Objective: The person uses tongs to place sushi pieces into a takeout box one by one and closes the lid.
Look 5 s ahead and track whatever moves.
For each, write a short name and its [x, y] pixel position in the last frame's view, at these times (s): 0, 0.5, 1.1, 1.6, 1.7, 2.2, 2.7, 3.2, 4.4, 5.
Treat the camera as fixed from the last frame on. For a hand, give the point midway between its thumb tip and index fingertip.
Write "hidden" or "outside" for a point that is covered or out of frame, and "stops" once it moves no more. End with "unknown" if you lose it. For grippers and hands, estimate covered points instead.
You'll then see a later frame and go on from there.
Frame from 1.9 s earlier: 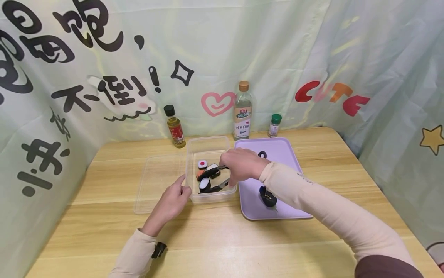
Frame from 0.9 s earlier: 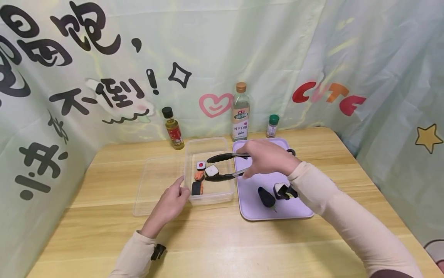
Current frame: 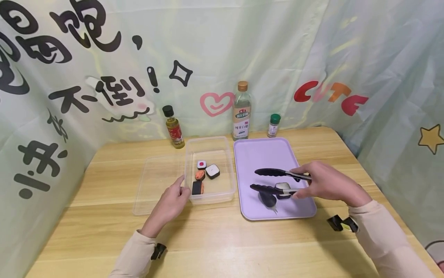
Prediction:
black and steel tongs: [295, 183] [302, 197] [304, 197] [302, 184] [302, 180] [294, 166] [277, 158] [254, 160] [235, 171] [233, 170]
black cone hand-roll sushi: [268, 198] [268, 198] [267, 196] [265, 183] [264, 179] [257, 165] [241, 160] [223, 166] [213, 182] [215, 184]
right hand: [296, 186] [302, 200] [301, 200] [301, 187] [300, 184] [294, 169] [276, 162] [254, 162] [240, 178] [238, 177]

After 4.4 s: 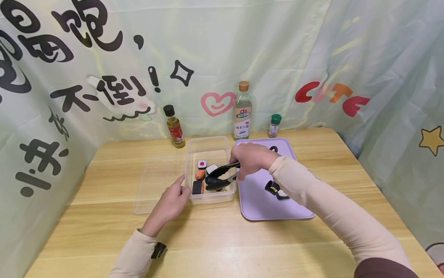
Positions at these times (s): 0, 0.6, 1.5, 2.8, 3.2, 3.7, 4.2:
black and steel tongs: [236, 171] [234, 170] [270, 161] [313, 193] [315, 196] [316, 198] [311, 192]
right hand: [240, 178] [238, 177] [271, 165] [313, 195] [316, 198] [316, 201] [312, 195]

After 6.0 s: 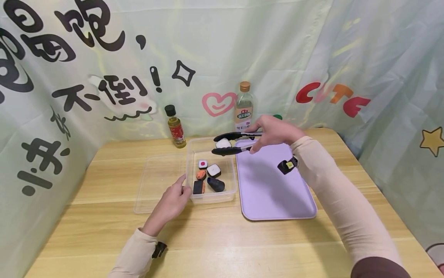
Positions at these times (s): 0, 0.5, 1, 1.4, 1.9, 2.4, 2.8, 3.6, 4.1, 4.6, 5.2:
black and steel tongs: [250, 141] [237, 144] [232, 146] [233, 147] [234, 147] [242, 148] [263, 153] [308, 163] [319, 167] [322, 168] [324, 169]
square white rice sushi roll: [223, 144] [214, 149] [211, 152] [212, 154] [216, 158] stops
right hand: [252, 143] [238, 145] [232, 148] [231, 148] [232, 148] [241, 150] [263, 154] [308, 161] [321, 162] [324, 165] [328, 165]

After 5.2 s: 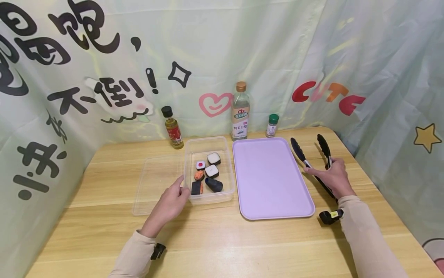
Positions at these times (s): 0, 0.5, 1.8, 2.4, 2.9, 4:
left hand: [188, 181] [187, 179] [141, 193] [137, 195] [136, 199] [133, 207]
right hand: [324, 163] [329, 163] [257, 184] [204, 225] [185, 215] [177, 210]

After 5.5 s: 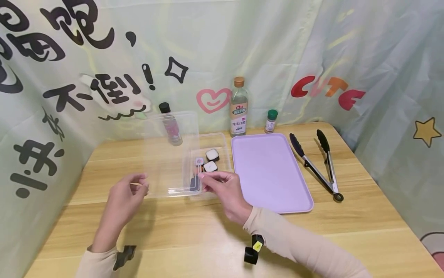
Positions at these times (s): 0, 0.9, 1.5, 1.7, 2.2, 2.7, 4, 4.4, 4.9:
clear plastic box lid: [172, 154] [201, 139] [202, 119] [202, 120] [204, 135] [207, 142] [206, 162] stops
left hand: [149, 181] [178, 155] [181, 137] [181, 136] [182, 141] [182, 140] [185, 157] [186, 160] [198, 153]
right hand: [203, 177] [230, 138] [236, 129] [236, 128] [235, 131] [236, 135] [231, 156] [230, 157] [217, 149]

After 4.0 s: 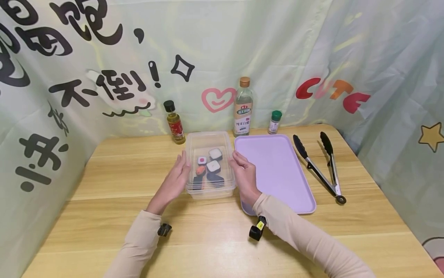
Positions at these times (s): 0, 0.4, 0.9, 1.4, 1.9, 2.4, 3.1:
left hand: [190, 156] [190, 159] [202, 152] [204, 154] stops
right hand: [235, 156] [234, 157] [221, 148] stops

